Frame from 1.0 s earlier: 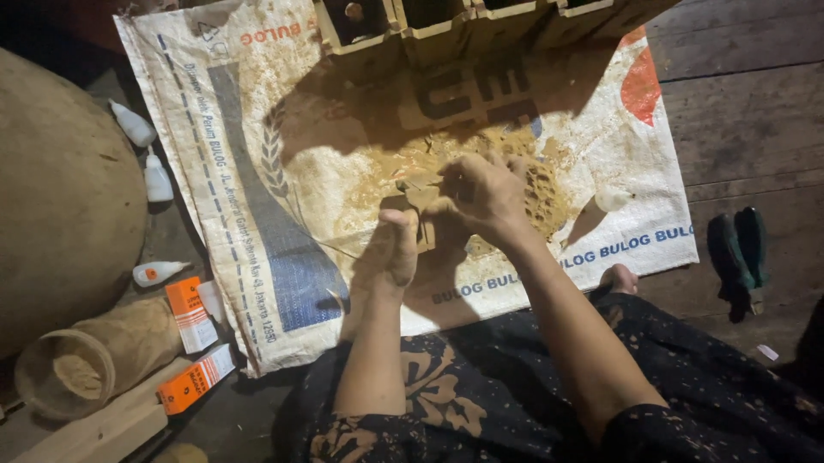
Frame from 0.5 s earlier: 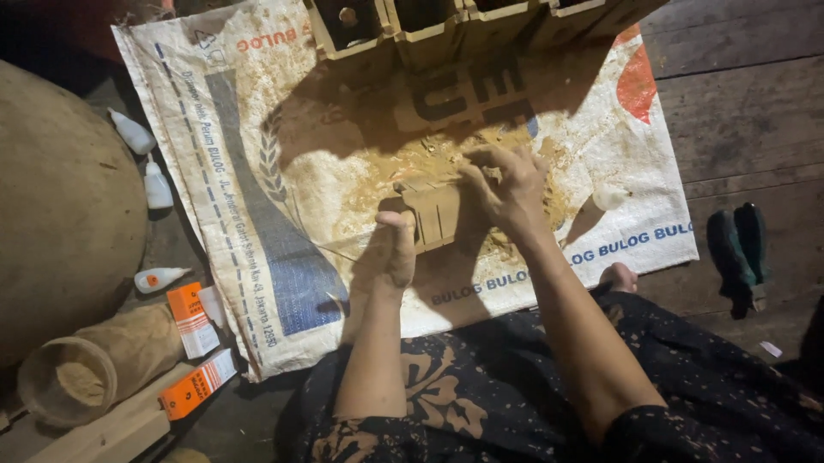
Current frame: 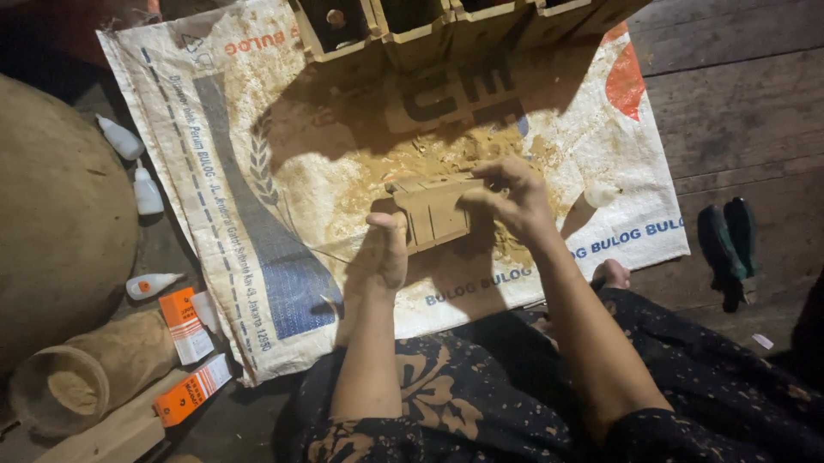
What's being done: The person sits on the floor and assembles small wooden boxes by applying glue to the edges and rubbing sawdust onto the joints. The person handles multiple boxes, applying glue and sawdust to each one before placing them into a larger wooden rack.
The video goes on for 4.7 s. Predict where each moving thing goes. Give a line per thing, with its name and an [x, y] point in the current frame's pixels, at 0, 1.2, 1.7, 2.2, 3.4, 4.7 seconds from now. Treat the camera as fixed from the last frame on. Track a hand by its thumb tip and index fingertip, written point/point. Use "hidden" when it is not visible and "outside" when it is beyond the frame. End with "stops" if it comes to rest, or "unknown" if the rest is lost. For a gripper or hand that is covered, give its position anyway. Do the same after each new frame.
right hand: [466, 191]/[476, 171] [515, 187]/[522, 189] [435, 188]/[437, 192] [426, 224]/[430, 196] [486, 164]/[482, 156] [417, 185]/[421, 179]

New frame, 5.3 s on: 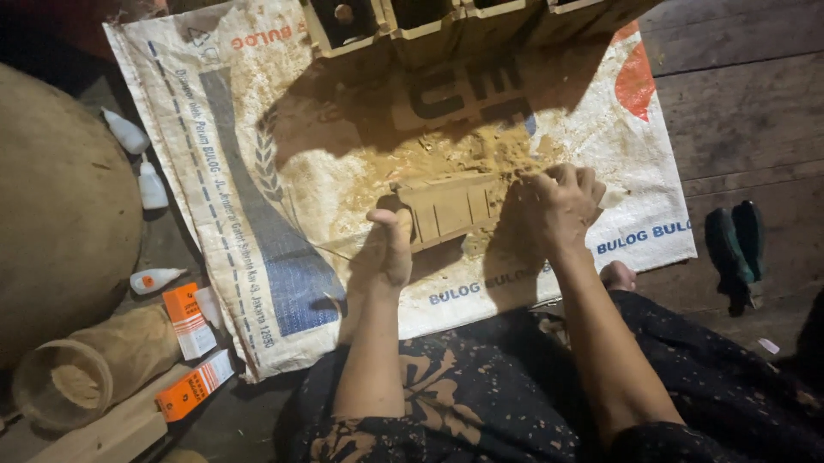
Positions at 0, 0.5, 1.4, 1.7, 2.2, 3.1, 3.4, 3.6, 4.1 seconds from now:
left hand: [404, 222]/[412, 230] [406, 229]/[406, 222] [391, 209]/[415, 232] [389, 212]/[415, 235] [381, 209]/[413, 245] [390, 211]/[420, 239] [392, 203]/[420, 238] [392, 211]/[417, 238] [397, 210]/[428, 217]
right hand: [526, 182]/[536, 187] [477, 184]/[490, 176] [516, 181]/[521, 178] [501, 179]/[504, 173] [476, 185]/[486, 157] [467, 191]/[478, 182] [458, 187]/[465, 169] [461, 176]/[465, 159] [657, 183]/[671, 165]

